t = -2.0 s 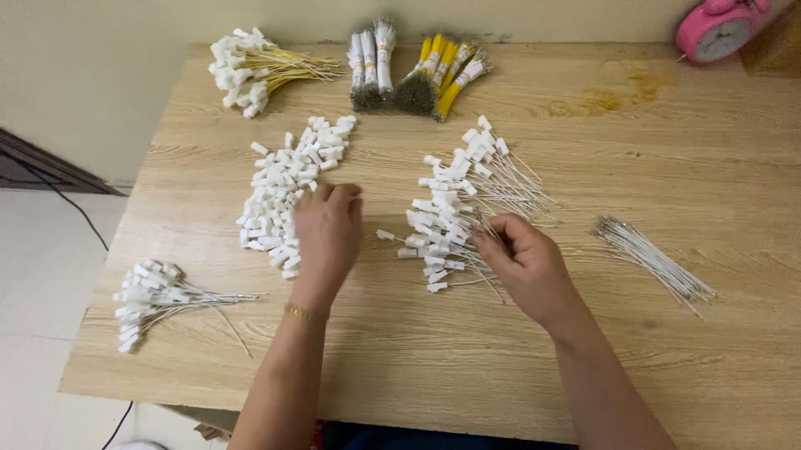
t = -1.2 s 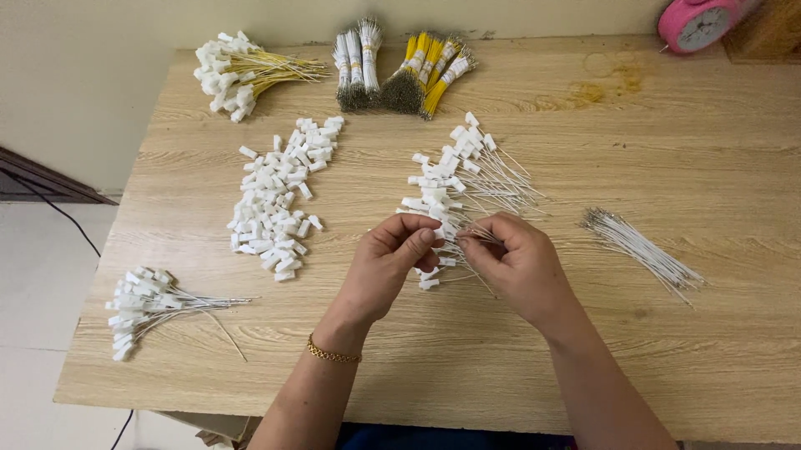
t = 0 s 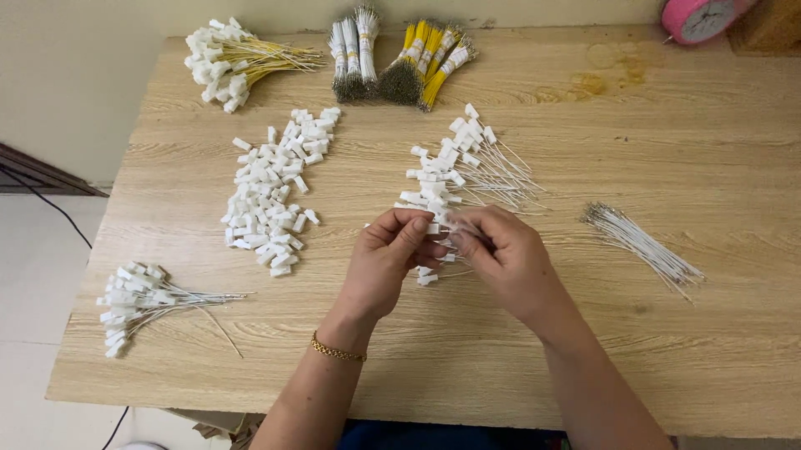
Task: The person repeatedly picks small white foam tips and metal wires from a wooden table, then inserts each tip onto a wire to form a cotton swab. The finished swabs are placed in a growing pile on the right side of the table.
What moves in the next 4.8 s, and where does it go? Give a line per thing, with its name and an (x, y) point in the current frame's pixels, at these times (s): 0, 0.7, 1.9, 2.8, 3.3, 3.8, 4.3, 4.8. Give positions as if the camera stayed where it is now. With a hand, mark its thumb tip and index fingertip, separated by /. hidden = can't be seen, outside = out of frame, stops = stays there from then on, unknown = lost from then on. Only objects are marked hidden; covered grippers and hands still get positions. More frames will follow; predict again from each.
small bunch of white wires: (468, 228) (464, 230) (492, 220) (480, 226) (472, 228) (464, 222) (456, 219) (473, 217)
small white tip: hidden hidden (383, 208) (429, 220) (426, 222) (429, 220) (433, 221) hidden
left hand: (419, 221)/(430, 219) (435, 220)/(441, 223) (387, 217)/(385, 201) (425, 225)/(422, 209) (428, 226)/(422, 213) (427, 224)/(421, 214) (406, 212)/(397, 200) (313, 190)/(313, 190)
right hand: (456, 236)/(452, 222) (455, 236)/(458, 229) (467, 229)/(463, 226) (463, 232)/(469, 228) (455, 235)/(460, 229) (453, 232)/(454, 230) (454, 227)/(446, 222) (465, 224)/(467, 225)

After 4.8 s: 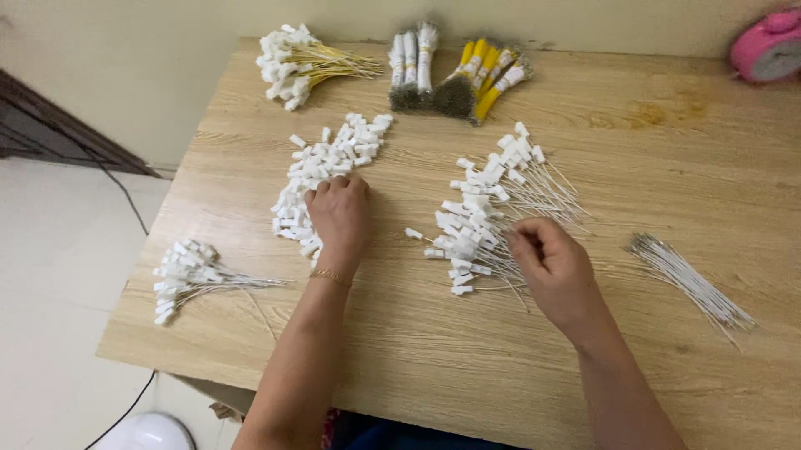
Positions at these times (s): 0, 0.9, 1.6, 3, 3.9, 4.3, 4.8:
small bunch of white wires: (518, 233) (519, 243) (513, 245) (504, 230) (523, 238) (522, 239) (515, 249)
left hand: (361, 191)/(360, 190) (457, 237)/(464, 226) (460, 235)/(473, 225) (339, 224)/(331, 201) (374, 210)/(378, 197) (454, 227)/(464, 210) (449, 222)/(460, 231)
right hand: (510, 239)/(511, 240) (499, 252)/(501, 245) (499, 253)/(501, 242) (509, 235)/(502, 224) (509, 242)/(509, 236) (503, 247)/(505, 240) (499, 255)/(503, 245)

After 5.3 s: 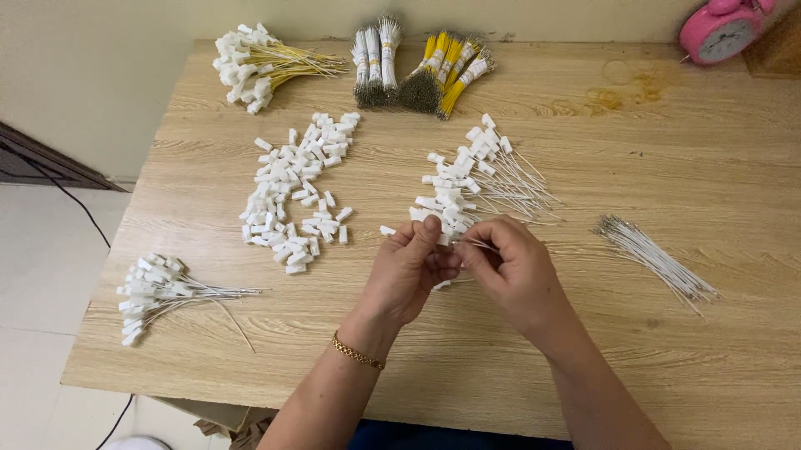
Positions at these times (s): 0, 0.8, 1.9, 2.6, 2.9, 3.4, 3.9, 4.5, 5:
small bunch of white wires: (476, 244) (467, 228) (482, 239) (464, 231) (464, 229) (473, 244) (479, 238) hidden hidden
small white tip: hidden hidden (433, 231) (454, 250) (449, 243) (442, 233) (452, 234) hidden hidden
left hand: (427, 219)/(437, 237) (429, 218)/(415, 208) (435, 241)/(438, 226) (443, 245)/(450, 231) (453, 250)/(455, 219) (434, 237)/(438, 216) (444, 240)/(447, 230) (481, 224)/(485, 213) (510, 236)/(518, 224)
right hand: (461, 250)/(466, 249) (467, 238)/(458, 235) (470, 246)/(468, 236) (464, 237)/(464, 231) (466, 235)/(467, 228) (465, 249)/(469, 241) (476, 243)/(480, 235) (520, 226)/(521, 225) (643, 243)/(652, 247)

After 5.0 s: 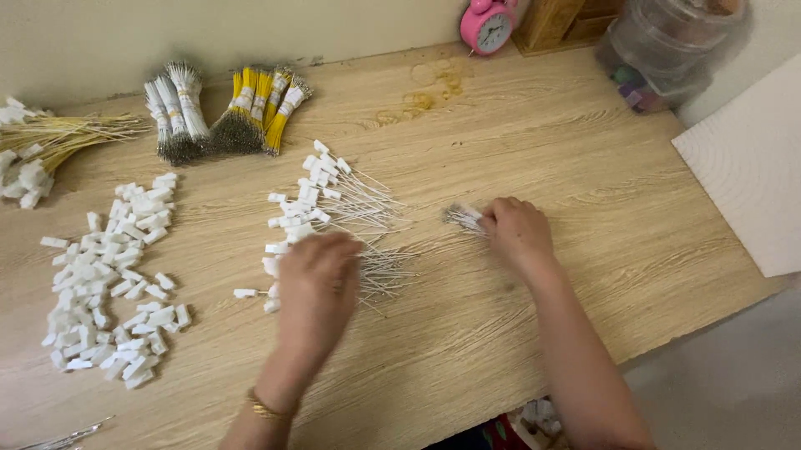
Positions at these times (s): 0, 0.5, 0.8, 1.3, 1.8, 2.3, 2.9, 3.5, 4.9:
bunch of white metal-tipped wires: (473, 220) (533, 163) (557, 149) (369, 225) (374, 247) (336, 274) (316, 297) (313, 305) (356, 246)
small white tip: hidden hidden hidden hidden hidden (239, 276) (264, 304) (281, 310) hidden
left hand: (355, 262)/(358, 248) (494, 238)/(498, 222) (490, 223)/(501, 203) (311, 208)/(320, 184) (187, 281)/(163, 288) (245, 289)/(247, 273) (251, 315)/(254, 298) (263, 320)/(269, 304) (155, 291)/(143, 298)
right hand: (480, 221)/(489, 221) (539, 173)/(534, 171) (561, 163)/(544, 165) (377, 238)/(371, 231) (356, 262)/(357, 258) (323, 290)/(319, 281) (306, 316)/(305, 299) (309, 321)/(307, 305) (351, 255)/(356, 256)

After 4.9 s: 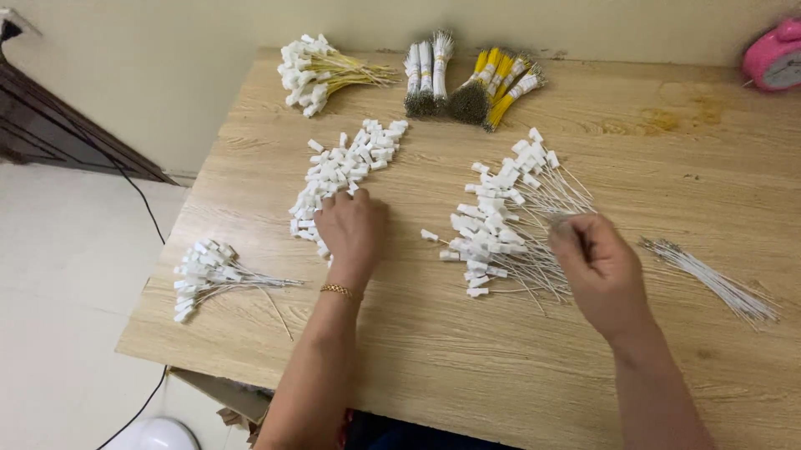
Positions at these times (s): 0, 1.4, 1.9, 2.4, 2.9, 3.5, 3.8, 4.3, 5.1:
bunch of white metal-tipped wires: (566, 230) (537, 242) (532, 249) (531, 251) (536, 240) (520, 243) (560, 216) (563, 241) (560, 235)
left hand: (374, 203)/(364, 205) (479, 230)/(484, 219) (485, 236)/(485, 226) (489, 240)/(488, 229) (496, 240)/(494, 231) (489, 242)/(487, 231) (414, 233)/(393, 203) (381, 231)/(380, 227) (388, 220)/(388, 209)
right hand: (559, 236)/(559, 239) (526, 252)/(532, 238) (523, 258)/(527, 240) (522, 259)/(524, 242) (525, 253)/(532, 244) (513, 246)/(510, 248) (551, 222)/(541, 218) (547, 250)/(544, 249) (539, 246)/(531, 246)

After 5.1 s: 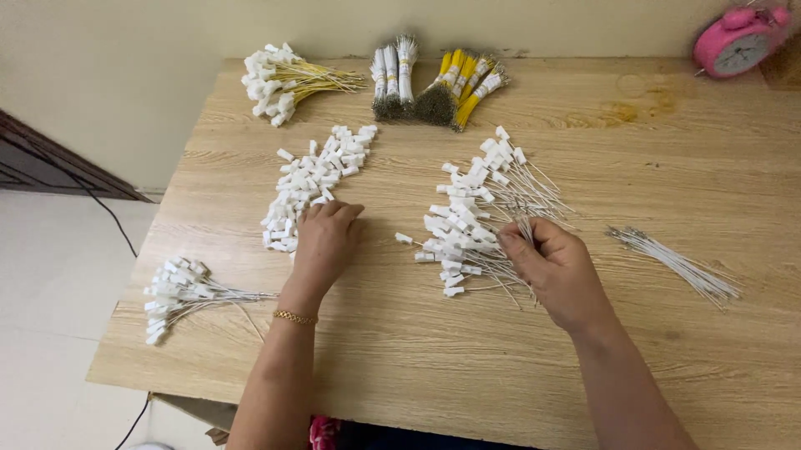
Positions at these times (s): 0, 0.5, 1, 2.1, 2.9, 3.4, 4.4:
bunch of white metal-tipped wires: (524, 228) (507, 233) (507, 240) (525, 209) (521, 229) (509, 239) (495, 242)
left hand: (359, 223)/(359, 212) (437, 227)/(461, 224) (435, 230)/(455, 229) (452, 232)/(454, 227) (364, 199)/(370, 194) (465, 237)/(469, 230) (447, 231)/(460, 229)
right hand: (505, 239)/(499, 240) (489, 243)/(487, 235) (490, 251)/(490, 239) (516, 211)/(507, 220) (502, 238)/(503, 232) (488, 245)/(488, 245) (484, 251)/(481, 241)

